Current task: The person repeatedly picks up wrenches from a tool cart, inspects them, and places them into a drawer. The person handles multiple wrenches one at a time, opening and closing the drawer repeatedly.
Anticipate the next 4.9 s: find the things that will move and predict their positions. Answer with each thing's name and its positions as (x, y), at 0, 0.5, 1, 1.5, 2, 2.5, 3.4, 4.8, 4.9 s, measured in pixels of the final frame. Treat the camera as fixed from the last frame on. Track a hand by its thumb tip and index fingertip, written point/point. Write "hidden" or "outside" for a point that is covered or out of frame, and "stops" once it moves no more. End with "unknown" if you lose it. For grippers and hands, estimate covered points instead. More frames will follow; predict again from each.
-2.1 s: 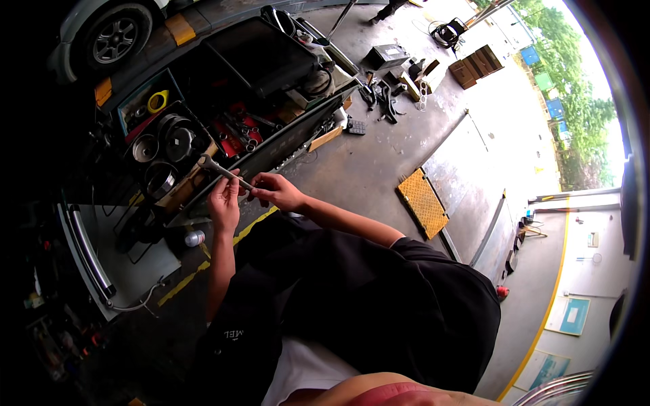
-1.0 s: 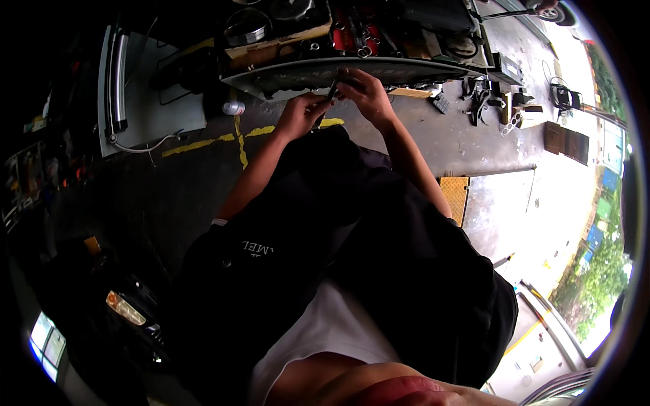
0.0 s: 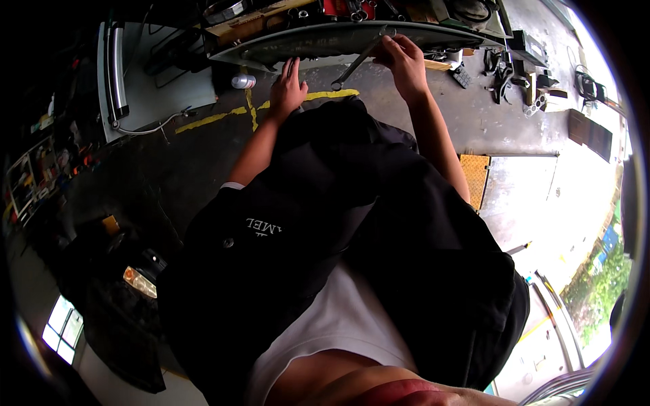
silver combination wrench: (360, 60) (375, 64) (370, 65) (358, 70) (356, 66) (338, 54) hidden hidden hidden
large silver combination wrench: hidden hidden hidden hidden hidden hidden (369, 8) (399, 5) (400, 6)
dark green fabric wrench organizer: (340, 44) (340, 47) (344, 59) (349, 66) (341, 56) (340, 49) (351, 50) (358, 43) (358, 43)
left hand: (305, 82)/(296, 58) (310, 88)/(305, 75) (316, 99)/(310, 98) (314, 100)/(309, 101) (313, 98)/(307, 94) (309, 90)/(304, 78) (318, 72)/(313, 65) (278, 56)/(282, 49) (279, 57)/(282, 50)
right hand: (387, 38)/(381, 42) (396, 45)/(393, 48) (381, 55)/(381, 44) (373, 58)/(372, 55) (366, 59)/(366, 51) (343, 55)/(340, 50) (334, 62)/(331, 56) (354, 13)/(370, 14) (355, 13)/(369, 13)

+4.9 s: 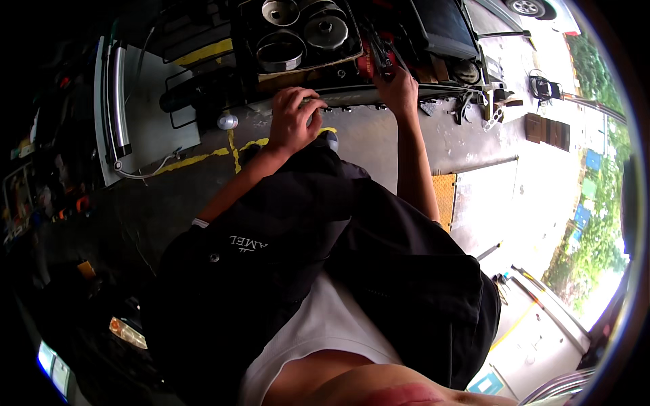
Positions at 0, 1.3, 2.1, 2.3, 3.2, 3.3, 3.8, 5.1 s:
large silver combination wrench: (398, 59) (382, 102) (368, 116) (351, 125) (333, 192) (337, 189) (351, 166) (328, 100)
left hand: (316, 112)/(321, 106) (370, 96)/(378, 92) (373, 108)/(375, 105) (362, 111)/(365, 110) (331, 192)/(339, 187) (338, 193)/(345, 190) (365, 177)/(366, 173) (349, 108)/(350, 104)
right hand: (376, 73)/(385, 72) (444, 124)/(428, 122) (424, 136)/(414, 133) (405, 157)/(396, 151) (363, 251)/(354, 242) (365, 251)/(357, 242) (370, 207)/(364, 196) (381, 135)/(374, 131)

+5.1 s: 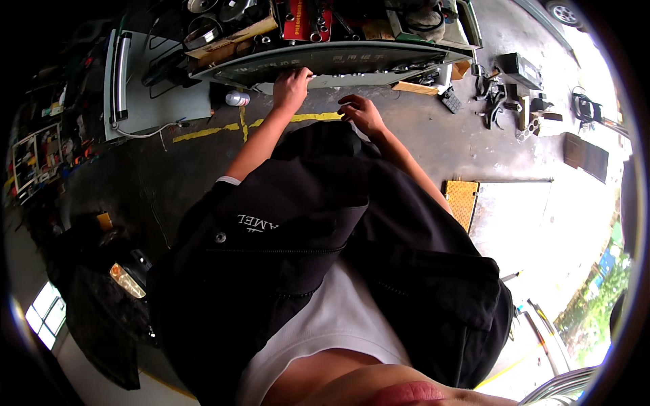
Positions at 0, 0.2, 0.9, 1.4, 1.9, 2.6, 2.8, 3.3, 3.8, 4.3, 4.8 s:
silver combination wrench: hidden hidden hidden (329, 18) (342, 27) (337, 83) (338, 81) (339, 93) (353, 97) (371, 93) (348, 80)
left hand: (309, 79)/(309, 74) (313, 82)/(312, 78) (285, 73)/(282, 69) (280, 74)/(279, 69) (292, 74)/(296, 71) (292, 69)/(306, 59) (297, 71)/(309, 63) (323, 78)/(328, 75) (349, 73)/(349, 74) (320, 92)/(319, 74) (318, 93)/(317, 90)
right hand: (344, 107)/(339, 103) (344, 100)/(340, 95) (319, 41)/(333, 36) (321, 36)/(335, 31) (352, 42)/(345, 50) (380, 103)/(372, 108) (381, 99)/(374, 106) (360, 102)/(359, 91) (355, 100)/(347, 87) (375, 86)/(368, 84) (352, 75)/(356, 70)

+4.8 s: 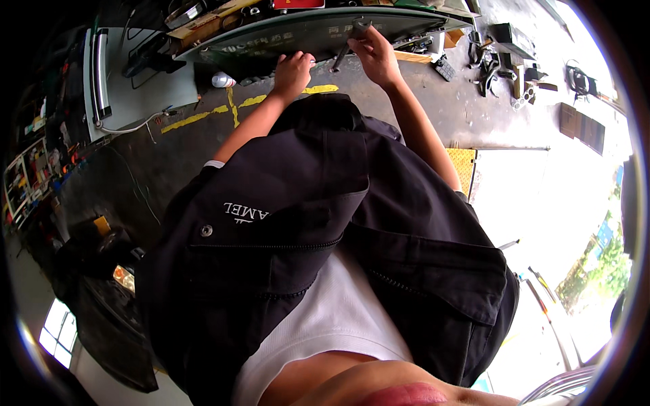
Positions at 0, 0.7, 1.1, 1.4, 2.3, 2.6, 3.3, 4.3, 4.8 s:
silver combination wrench: (346, 48) (333, 51) (339, 56) (334, 53) hidden hidden hidden hidden hidden
slim silver combination wrench: hidden hidden hidden hidden hidden hidden hidden outside (308, 44)
left hand: (312, 64)/(311, 61) (311, 66)/(311, 63) (314, 63)/(311, 60) (313, 61)/(311, 59) (315, 63)/(313, 58) (316, 61)/(316, 49) (306, 53)/(304, 37) (292, 52)/(285, 30) (277, 51)/(291, 41)
right hand: (350, 43)/(354, 37) (332, 51)/(339, 48) (336, 59)/(334, 54) (334, 55)/(333, 50) (325, 59)/(325, 54) (327, 52)/(326, 49) outside (371, 5)/(362, 6) (355, 36)/(345, 44)

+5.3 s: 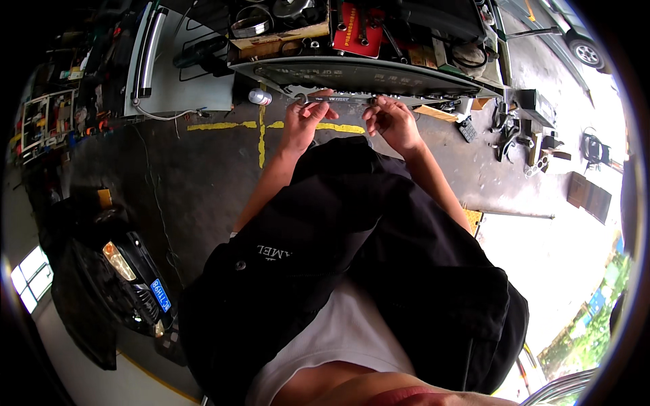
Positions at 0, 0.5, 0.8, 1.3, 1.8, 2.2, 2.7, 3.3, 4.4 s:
slim silver combination wrench: (338, 99) (330, 112) (335, 115) (342, 110) (342, 114) (323, 100) (319, 94) (318, 94) (317, 99)
left hand: (322, 104)/(331, 94) (329, 106)/(331, 105) (329, 111)/(332, 110) (298, 97)/(281, 81) (298, 98)/(291, 97) (297, 111)/(291, 109) stops
right hand: (382, 100)/(373, 109) (345, 104)/(339, 102) (340, 101)/(340, 99) (351, 103)/(351, 99) (352, 105)/(353, 102) (329, 95)/(331, 91) (319, 88)/(320, 83) (315, 100)/(314, 93) (319, 101)/(314, 85)

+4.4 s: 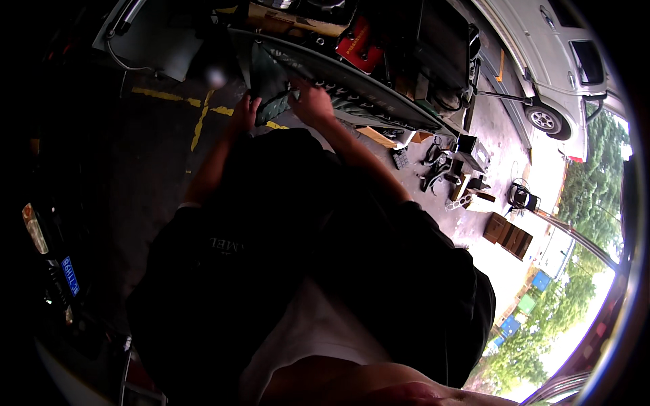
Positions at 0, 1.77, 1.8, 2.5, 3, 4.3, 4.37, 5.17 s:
slim silver combination wrench: (292, 92) (359, 75) (358, 76) (337, 84) (314, 119) (291, 90) (291, 90) (291, 84)
right hand: (294, 95)/(294, 78) (378, 70)/(374, 67) (377, 69)/(371, 67) (360, 75)/(346, 75) (303, 96)/(300, 100) (297, 64)/(284, 77) (295, 68)/(284, 79) (282, 84)/(288, 74)

